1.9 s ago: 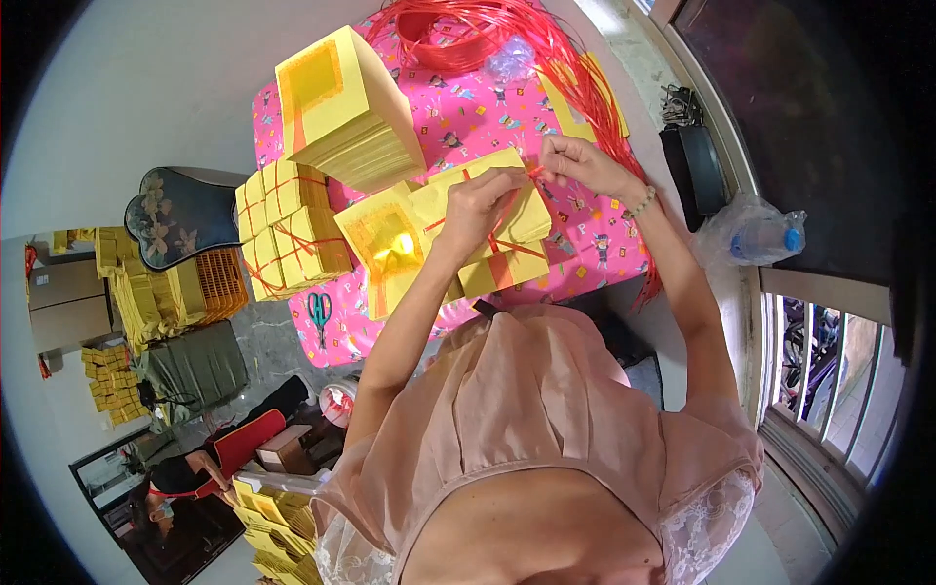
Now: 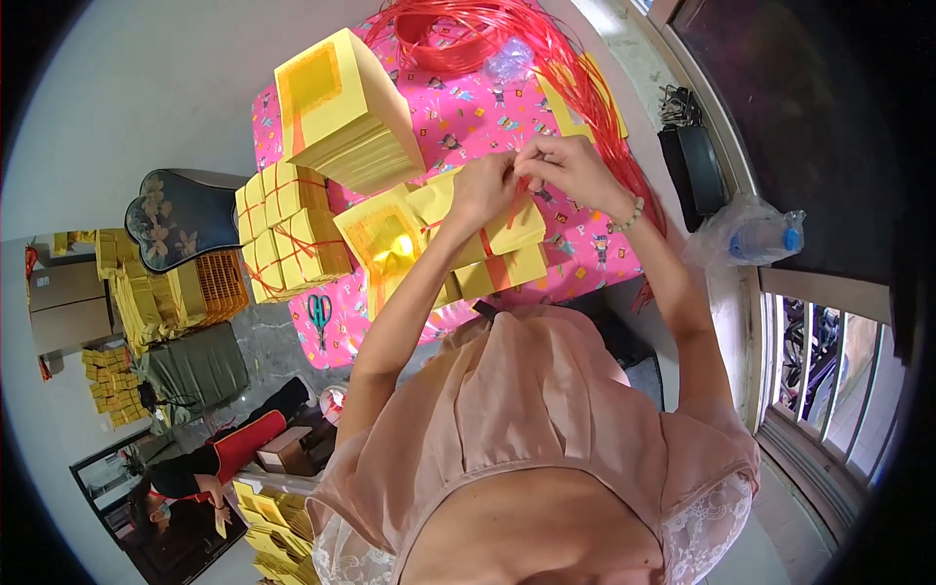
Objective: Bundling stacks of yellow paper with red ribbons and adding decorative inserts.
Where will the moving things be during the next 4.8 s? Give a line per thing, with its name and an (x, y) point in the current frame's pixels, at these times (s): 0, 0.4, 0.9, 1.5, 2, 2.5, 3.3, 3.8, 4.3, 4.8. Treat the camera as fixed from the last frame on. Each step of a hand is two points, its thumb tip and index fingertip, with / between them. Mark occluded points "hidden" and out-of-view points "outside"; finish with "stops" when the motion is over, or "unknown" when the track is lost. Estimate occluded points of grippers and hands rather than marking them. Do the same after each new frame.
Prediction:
left hand: (517, 168)/(512, 167) (535, 188)/(519, 190) (531, 179)/(520, 191) (510, 205)/(519, 193) (521, 208)/(530, 195) (514, 192)/(524, 178) (505, 209)/(506, 199) (438, 226)/(432, 206) (434, 228)/(428, 202) (439, 226)/(416, 213)
right hand: (527, 164)/(525, 168) (521, 150)/(517, 153) (578, 148)/(568, 164) (575, 140)/(555, 137) (530, 174)/(518, 175) (528, 177)/(521, 175) (554, 172)/(555, 166) (512, 179)/(500, 159) (504, 213)/(484, 185) (513, 184)/(518, 147)

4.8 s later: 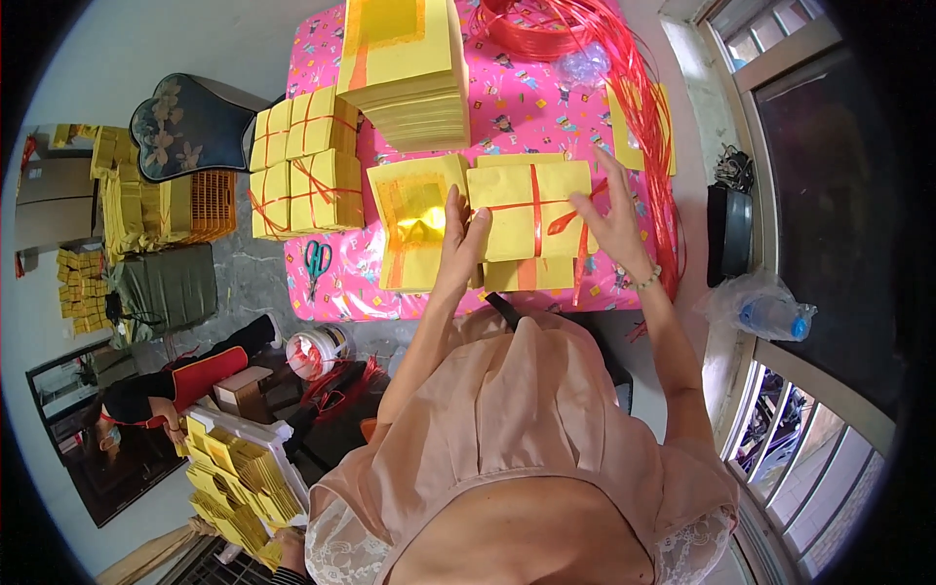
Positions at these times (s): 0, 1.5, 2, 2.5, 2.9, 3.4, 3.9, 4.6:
yellow paper bundle tied with red ribbon: (529, 209) (525, 233) (525, 231) (526, 229) (530, 227) (535, 223) (528, 222) (548, 203)
left hand: (481, 209)/(455, 187) (500, 252)/(459, 219) (495, 235)/(459, 204) (506, 231)/(466, 199) (508, 242)/(469, 206) (518, 238)/(469, 204) (515, 242)/(474, 207) (531, 257)/(464, 194)
right hand: (572, 191)/(587, 156) (572, 249)/(582, 215) (575, 222)/(592, 186) (559, 224)/(577, 188) (600, 213)/(582, 192) (582, 235)/(587, 201) (571, 252)/(589, 203) (592, 252)/(599, 191)

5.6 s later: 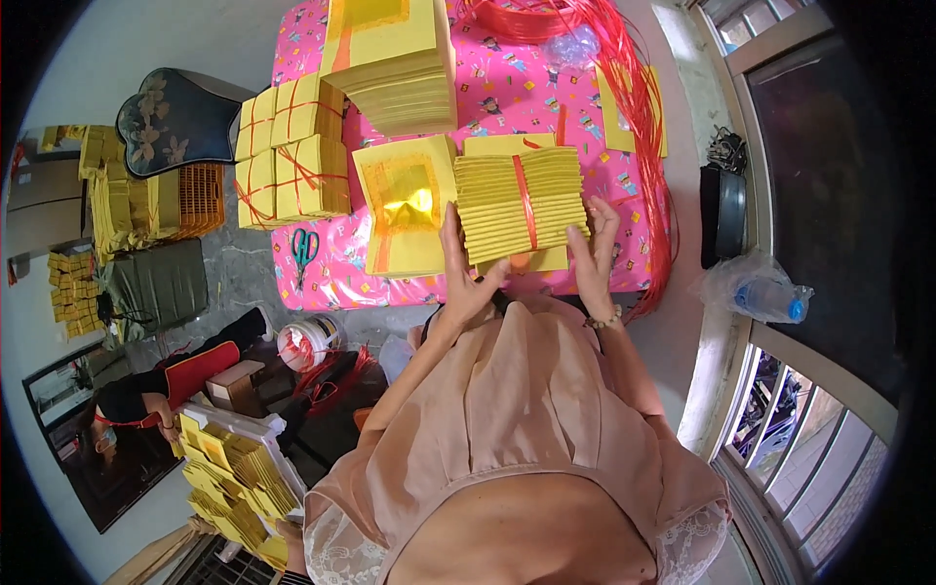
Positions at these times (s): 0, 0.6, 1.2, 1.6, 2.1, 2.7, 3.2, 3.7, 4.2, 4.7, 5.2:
left hand: (503, 260)/(451, 204) (496, 214)/(452, 183) (485, 215)/(442, 191) (490, 224)/(456, 200) (505, 230)/(462, 208) (503, 232)/(453, 209) (496, 228)/(463, 207) (482, 203)/(452, 171) (472, 218)/(445, 196) (496, 223)/(459, 200) (498, 232)/(450, 195)
right hand: (567, 230)/(587, 196) (569, 192)/(566, 181) (584, 200)/(576, 183) (573, 218)/(572, 198) (566, 223)/(569, 208) (574, 227)/(578, 206) (545, 243)/(577, 212) (589, 189)/(560, 177) (602, 206)/(586, 182) (565, 223)/(568, 210) (555, 238)/(573, 194)

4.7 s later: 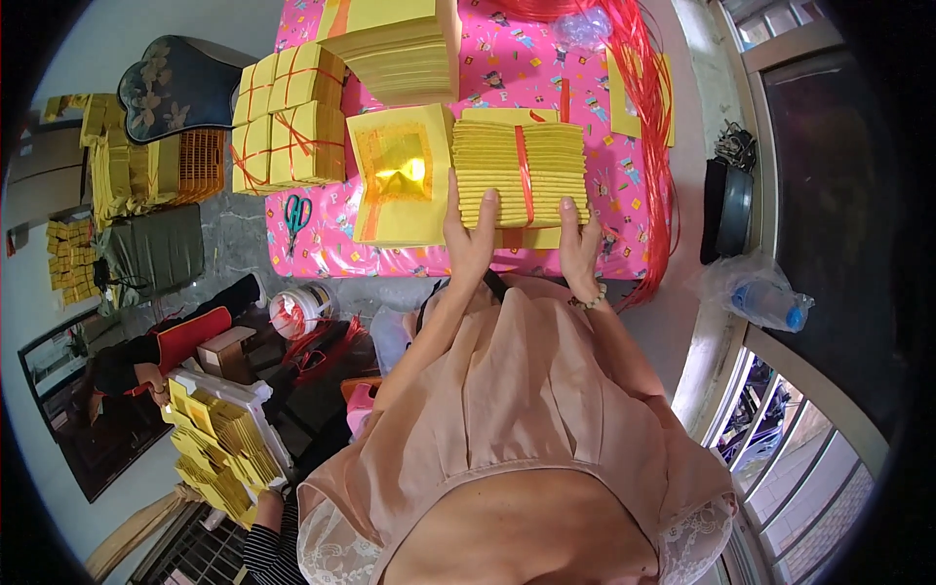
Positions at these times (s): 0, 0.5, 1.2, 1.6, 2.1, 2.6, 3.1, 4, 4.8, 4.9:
yellow paper bundle tied with red ribbon: (521, 174) (515, 176) (337, 250) (277, 263) (301, 241) (305, 249) (287, 256) (251, 266) (183, 137) (177, 147)
left hand: (490, 196)/(455, 171) (492, 205)/(446, 165) (360, 265)/(370, 207) (306, 292)/(319, 249) (321, 255)/(346, 232) (298, 269)/(310, 261) (310, 246)/(306, 245) (284, 289)/(305, 265) (215, 174)/(228, 143) (209, 176)/(218, 147)
right hand: (563, 201)/(568, 190) (551, 217)/(574, 173) (444, 260)/(412, 172) (322, 281)/(282, 229) (330, 259)/(320, 205) (318, 206)/(322, 182) (317, 228)/(317, 193) (299, 311)/(271, 272) (228, 156)/(204, 146) (221, 153)/(197, 144)

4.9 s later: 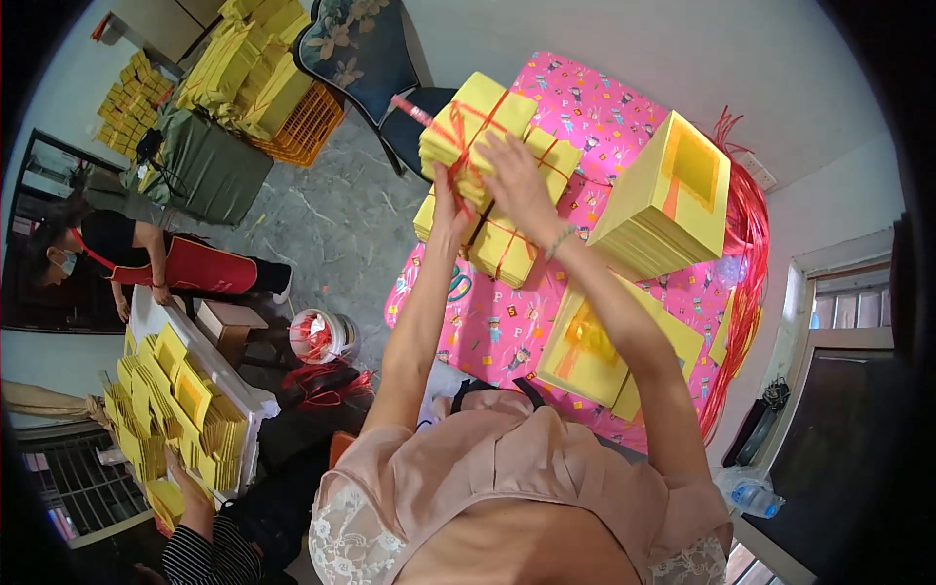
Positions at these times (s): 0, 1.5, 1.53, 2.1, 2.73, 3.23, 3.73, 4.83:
yellow paper bundle tied with red ribbon: (477, 135) (506, 121) stops
thin sheaf of yellow paper with gold foil: (589, 332) (589, 332) (589, 332) (601, 331) (605, 325) (607, 327) (611, 324) (606, 333)
left hand: (422, 168)/(460, 156) (556, 270)/(552, 250) (562, 293)/(560, 271) (552, 374)/(563, 346) (550, 360)/(552, 336) (560, 363)/(566, 339) (571, 369)/(591, 339) (589, 335)/(594, 327)
right hand: (486, 178)/(476, 146) (609, 326)/(605, 313) (608, 341)/(606, 327) (586, 390)/(594, 374) (599, 372)/(600, 370) (604, 371)/(603, 369) (604, 374)/(609, 371) (622, 351)/(623, 336)

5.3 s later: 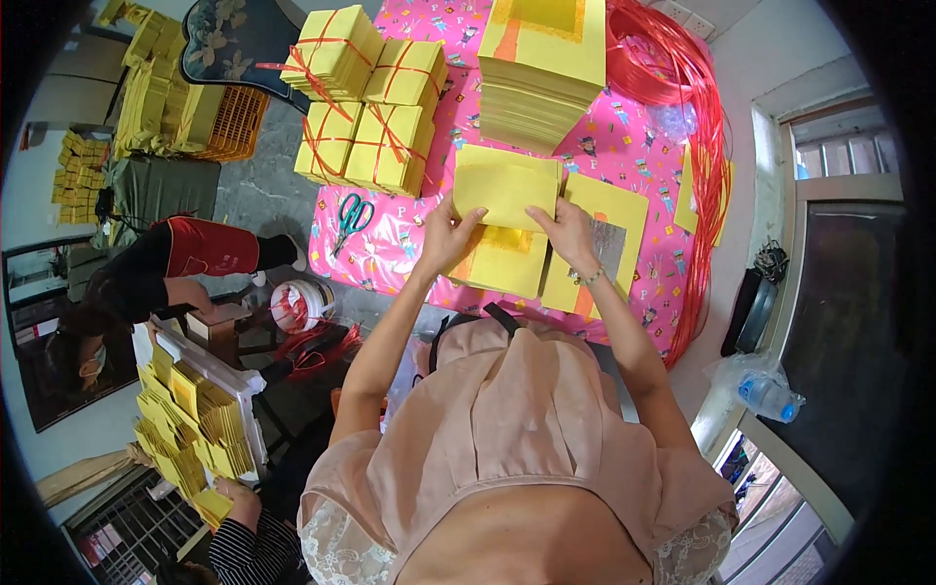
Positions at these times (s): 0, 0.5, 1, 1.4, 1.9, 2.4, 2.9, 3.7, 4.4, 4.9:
left hand: (483, 211)/(478, 194) (480, 204)/(468, 191) (484, 199)/(456, 187) (486, 199)/(446, 179) (491, 201)/(483, 195) (502, 207)/(485, 191) (504, 208)/(484, 190) (494, 219)/(471, 196) (474, 216)/(469, 204) (469, 208)/(461, 200)
right hand: (528, 210)/(539, 210) (532, 202)/(549, 208) (539, 194)/(553, 209) (542, 193)/(553, 208) (540, 190)/(552, 206) (536, 202)/(548, 202) (519, 219)/(530, 216) (515, 223)/(529, 221) (508, 218)/(528, 218) (511, 220)/(519, 200)

